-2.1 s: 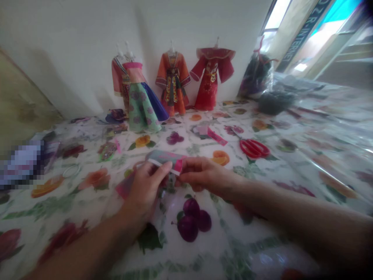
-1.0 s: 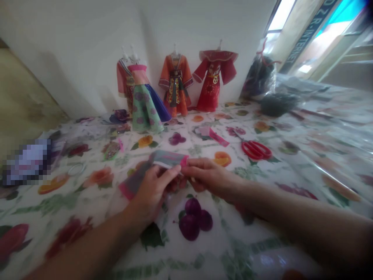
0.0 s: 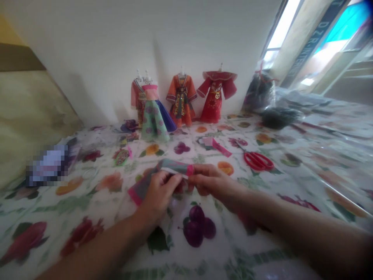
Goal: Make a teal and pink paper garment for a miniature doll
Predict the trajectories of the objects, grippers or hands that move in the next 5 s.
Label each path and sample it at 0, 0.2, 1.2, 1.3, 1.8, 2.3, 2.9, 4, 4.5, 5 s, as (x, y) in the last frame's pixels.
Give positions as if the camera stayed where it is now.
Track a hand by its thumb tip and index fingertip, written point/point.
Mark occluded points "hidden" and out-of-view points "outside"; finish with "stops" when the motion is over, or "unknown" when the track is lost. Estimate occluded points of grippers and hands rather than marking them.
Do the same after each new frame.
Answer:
teal and pink paper garment: (167, 166) (168, 164) (164, 165) (163, 164) (164, 165) (164, 165) (164, 164) (164, 166) (161, 173) (158, 171)
white tape strip: (173, 172) (175, 169) (180, 173) (180, 172) (180, 172) (179, 171) (180, 170) (183, 164) hidden hidden
left hand: (184, 173)/(184, 182) (178, 168)/(178, 175) (176, 164)/(175, 169) (173, 161)/(172, 168) (173, 162)/(174, 170) (181, 169)/(178, 173) (173, 163)/(173, 168) (180, 169)/(182, 174) (198, 187)/(192, 189) (188, 181)/(187, 186)
right hand: (186, 179)/(188, 184) (188, 177)/(191, 181) (187, 177)/(189, 181) (188, 177)/(190, 181) (187, 169)/(189, 180) (187, 176)/(189, 181) (189, 174)/(189, 178) (197, 156)/(197, 166) (189, 167)/(189, 178) (192, 160)/(190, 166)

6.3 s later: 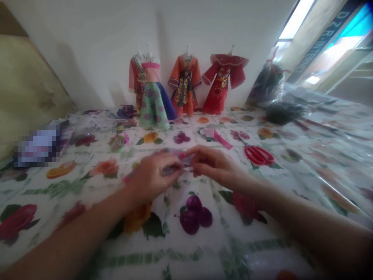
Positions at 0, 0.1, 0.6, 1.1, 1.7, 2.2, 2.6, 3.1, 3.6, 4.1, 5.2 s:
teal and pink paper garment: (169, 154) (171, 155) (159, 161) (160, 161) (171, 162) (177, 163) (180, 167) (179, 169) (180, 171) (179, 171) (183, 161)
white tape strip: (185, 165) (184, 165) (157, 131) (157, 137) (166, 127) (172, 132) (175, 134) (175, 134) (177, 137) (187, 142) (191, 168)
left hand: (182, 171)/(184, 171) (181, 170)/(182, 171) (158, 149)/(156, 133) (153, 159)/(155, 141) (168, 152)/(165, 134) (174, 157)/(171, 138) (175, 162)/(172, 141) (174, 161)/(171, 141) (176, 163)/(174, 144) (178, 159)/(178, 148) (189, 171)/(186, 179)
right hand: (192, 166)/(184, 157) (191, 162)/(185, 156) (196, 150)/(199, 148) (191, 161)/(191, 159) (177, 182)/(170, 169) (178, 182)/(176, 178) (186, 172)/(189, 170) (191, 159)/(189, 159) (183, 172)/(182, 169) (188, 162)/(186, 163) (189, 164)/(191, 162)

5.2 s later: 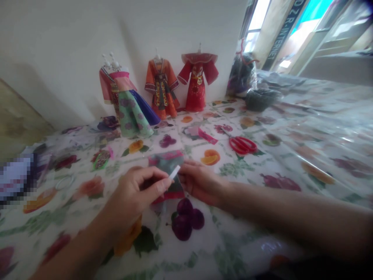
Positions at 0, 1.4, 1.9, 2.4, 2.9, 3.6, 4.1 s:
teal and pink paper garment: (166, 167) (171, 158) (171, 156) stops
left hand: (171, 178)/(170, 186) (166, 171)/(168, 178) (170, 172)/(171, 175) stops
right hand: (173, 169)/(174, 166) (178, 160)/(175, 161) (177, 158)/(176, 160) stops

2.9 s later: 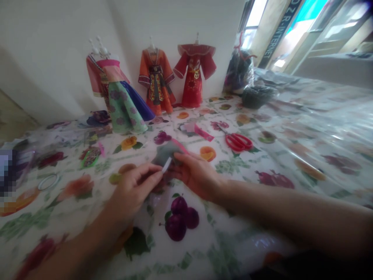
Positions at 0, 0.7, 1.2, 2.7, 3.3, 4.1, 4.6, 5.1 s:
white tape strip: (166, 166) (166, 165) (167, 166) (167, 168) (167, 166) (170, 171) (169, 171) (168, 178)
left hand: (165, 171)/(164, 172) (164, 171)/(165, 172) (166, 172)/(165, 172) (167, 172)/(167, 172) (166, 172)/(168, 172) (169, 176)/(172, 177) stops

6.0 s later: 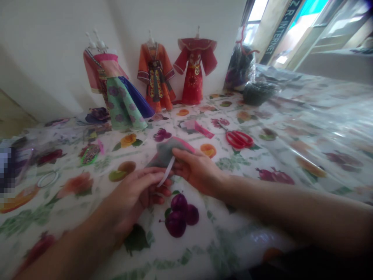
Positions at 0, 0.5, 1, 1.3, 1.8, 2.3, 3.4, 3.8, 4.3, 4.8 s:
teal and pink paper garment: (167, 151) (167, 150) (167, 150) (167, 149) (169, 150) (167, 150) (161, 180) (140, 177) (153, 175) (152, 181)
white tape strip: (167, 173) (167, 174) (166, 172) (166, 172) (166, 172) (164, 169) (169, 206) (154, 168) (158, 157) (152, 159)
left hand: (167, 171)/(169, 173) (168, 173)/(169, 173) (167, 172)/(168, 173) (166, 172)/(168, 173) (163, 170)/(168, 171) (160, 166)/(165, 171) (167, 175)/(167, 163) (139, 151)/(137, 153) (140, 154)/(139, 150) (133, 166)/(131, 150)
right hand: (171, 148)/(174, 155) (169, 153)/(173, 161) (170, 154)/(177, 163) (168, 157)/(170, 163) (168, 157)/(168, 156) (169, 154)/(170, 158) (167, 180)/(165, 184) (156, 192)/(155, 188) (170, 160)/(174, 161) (166, 167)/(174, 170)

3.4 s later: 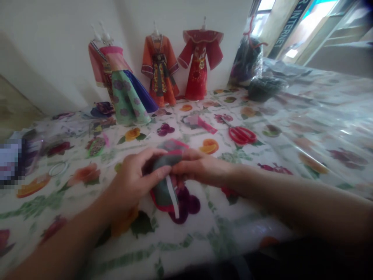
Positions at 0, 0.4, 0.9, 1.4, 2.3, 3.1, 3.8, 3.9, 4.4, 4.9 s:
teal and pink paper garment: (165, 171) (146, 167) (158, 166) (157, 171) (161, 177) (162, 177) (162, 175) (162, 175) (163, 175) (163, 171)
white tape strip: (173, 194) (159, 159) (163, 149) (157, 150) (161, 155) (161, 153) (161, 153) (161, 153) (161, 155) (161, 158)
left hand: (171, 166)/(171, 156) (145, 143)/(142, 145) (146, 146)/(144, 142) (139, 156)/(137, 141) (154, 162)/(154, 163) (154, 158)/(153, 161) (154, 157)/(154, 161) (154, 158)/(154, 161) (155, 158)/(156, 160) (156, 156)/(160, 157)
right hand: (171, 171)/(170, 175) (161, 181)/(159, 178) (174, 152)/(178, 154) (170, 158)/(178, 162) (169, 152)/(175, 145) (171, 152)/(177, 142) (171, 147)/(179, 147) (171, 147)/(175, 149) (168, 153)/(172, 155) (170, 159)/(168, 160)

